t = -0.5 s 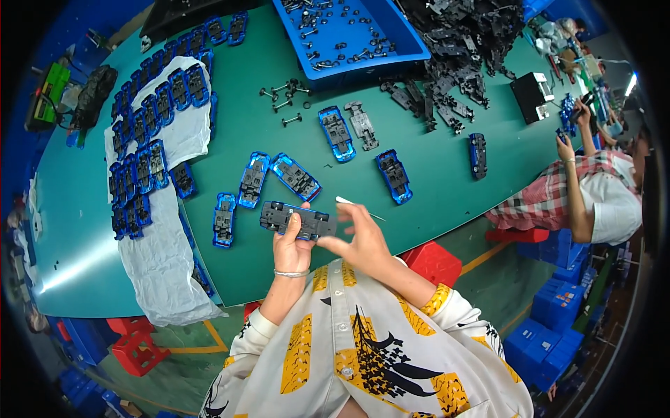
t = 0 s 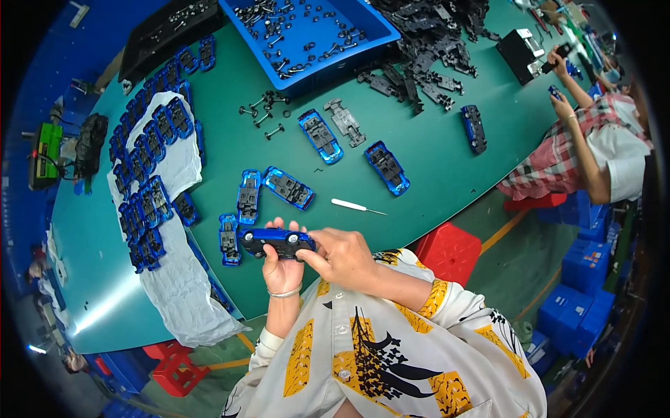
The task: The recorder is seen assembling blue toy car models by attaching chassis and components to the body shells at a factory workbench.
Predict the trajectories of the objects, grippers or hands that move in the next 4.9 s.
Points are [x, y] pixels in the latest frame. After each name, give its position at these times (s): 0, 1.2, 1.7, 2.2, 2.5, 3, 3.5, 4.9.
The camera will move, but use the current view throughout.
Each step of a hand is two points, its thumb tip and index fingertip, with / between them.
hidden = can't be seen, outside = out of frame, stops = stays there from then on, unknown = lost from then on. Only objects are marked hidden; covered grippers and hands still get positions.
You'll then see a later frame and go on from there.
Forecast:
blue toy car with black chassis: [277, 242] [312, 275] [322, 276] [325, 278] [329, 280] [327, 277] [328, 280] [329, 284]
white-handled screwdriver: [357, 207] [357, 207] [398, 193] [398, 273] [396, 289] [414, 277] [332, 245] [331, 252]
left hand: [266, 249]/[271, 223] [326, 271]/[328, 259] [333, 283]/[330, 263] [337, 288]/[333, 264] [340, 290]/[336, 266] [338, 281]/[333, 262] [337, 277]/[333, 260] [341, 285]/[335, 267]
right hand: [307, 253]/[312, 237] [325, 249]/[327, 242] [381, 207]/[379, 206] [367, 280]/[358, 275] [360, 290]/[354, 281] [374, 267]/[360, 262] [323, 263]/[321, 257] [323, 268]/[322, 265]

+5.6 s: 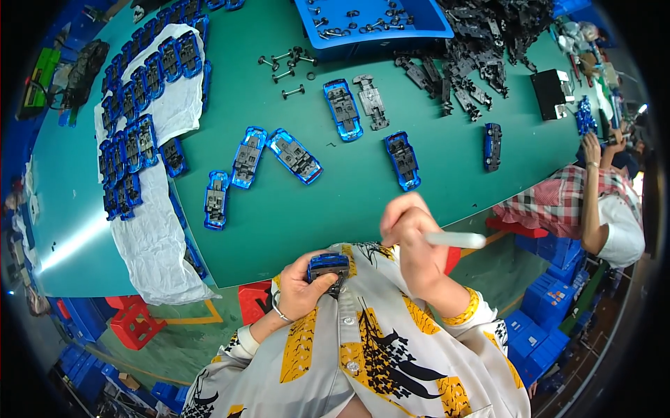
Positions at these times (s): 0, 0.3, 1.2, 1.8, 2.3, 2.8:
white-handled screwdriver: [438, 239] [410, 276] [385, 300] [408, 267] [387, 300] [343, 243]
right hand: [391, 232]/[373, 228] [375, 276]/[371, 271] [353, 285]/[353, 273] [378, 260]/[368, 262] [354, 276]/[351, 271] [339, 259]/[332, 241]

